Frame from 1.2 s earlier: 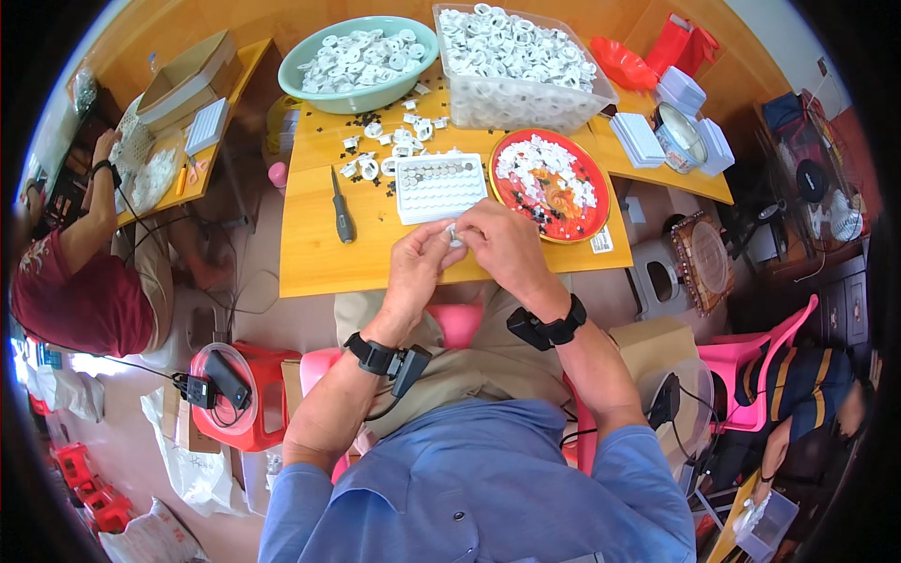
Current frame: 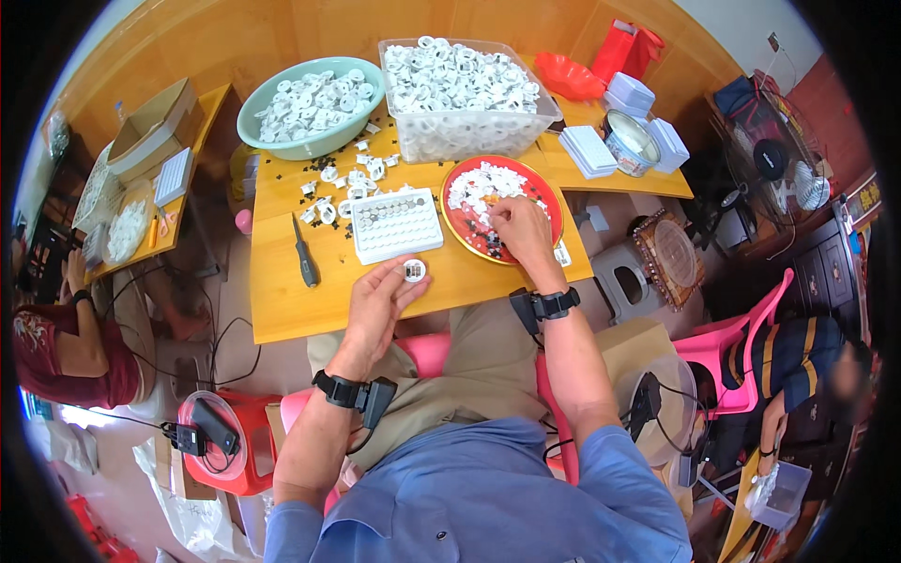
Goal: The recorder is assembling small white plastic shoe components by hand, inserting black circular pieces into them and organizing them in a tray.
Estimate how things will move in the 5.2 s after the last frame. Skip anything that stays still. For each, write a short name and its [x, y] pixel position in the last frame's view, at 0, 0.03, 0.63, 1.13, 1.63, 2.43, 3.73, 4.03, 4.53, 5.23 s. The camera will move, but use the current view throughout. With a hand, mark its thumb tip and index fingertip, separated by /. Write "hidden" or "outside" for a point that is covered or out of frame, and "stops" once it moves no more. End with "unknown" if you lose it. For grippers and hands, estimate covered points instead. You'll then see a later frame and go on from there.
small white plastic insert: hidden hidden [422, 250] [413, 257] [410, 260] [409, 264] [409, 265] [406, 267] [409, 257] [408, 259]
right hand: [497, 215]/[498, 214] [497, 215]/[499, 214] [431, 251]/[423, 244] [421, 259]/[419, 254] [420, 263]/[418, 257] [417, 268]/[417, 261] [418, 264]/[416, 260] [417, 264]/[414, 260] [419, 255]/[416, 252] [419, 262]/[415, 255]

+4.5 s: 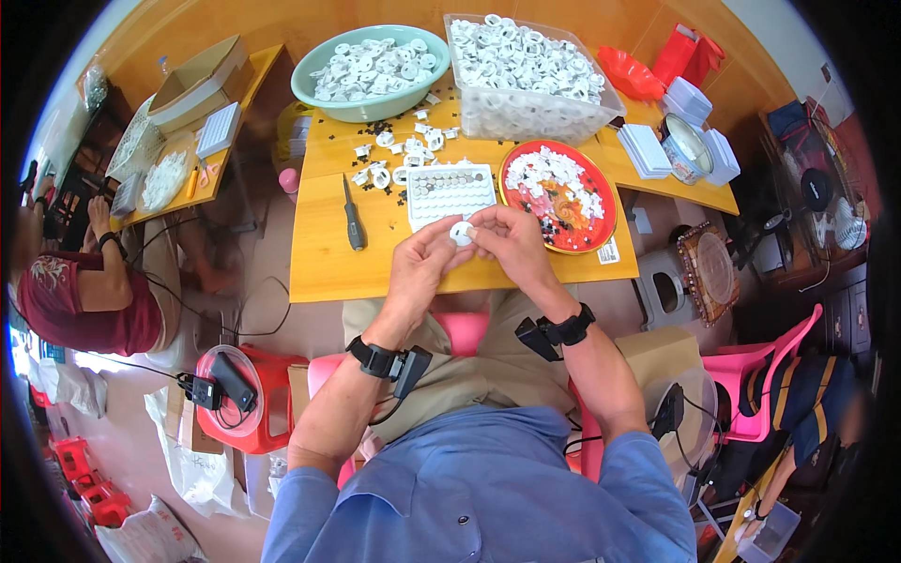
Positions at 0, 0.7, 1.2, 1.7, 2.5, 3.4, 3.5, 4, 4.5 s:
left hand: [453, 241]/[459, 220] [452, 239]/[456, 222] [459, 237]/[466, 223] [448, 233]/[453, 217] [444, 226]/[454, 220] [441, 221]/[442, 212] [441, 220]/[443, 212] [435, 219]/[448, 206] [451, 227]/[453, 203]
right hand: [473, 230]/[470, 227] [472, 237]/[469, 229] [479, 232]/[477, 221] [486, 224]/[483, 217] [476, 154]/[474, 158] [464, 203]/[457, 206] [457, 216]/[453, 212] [466, 213]/[464, 210] [458, 236]/[453, 247]

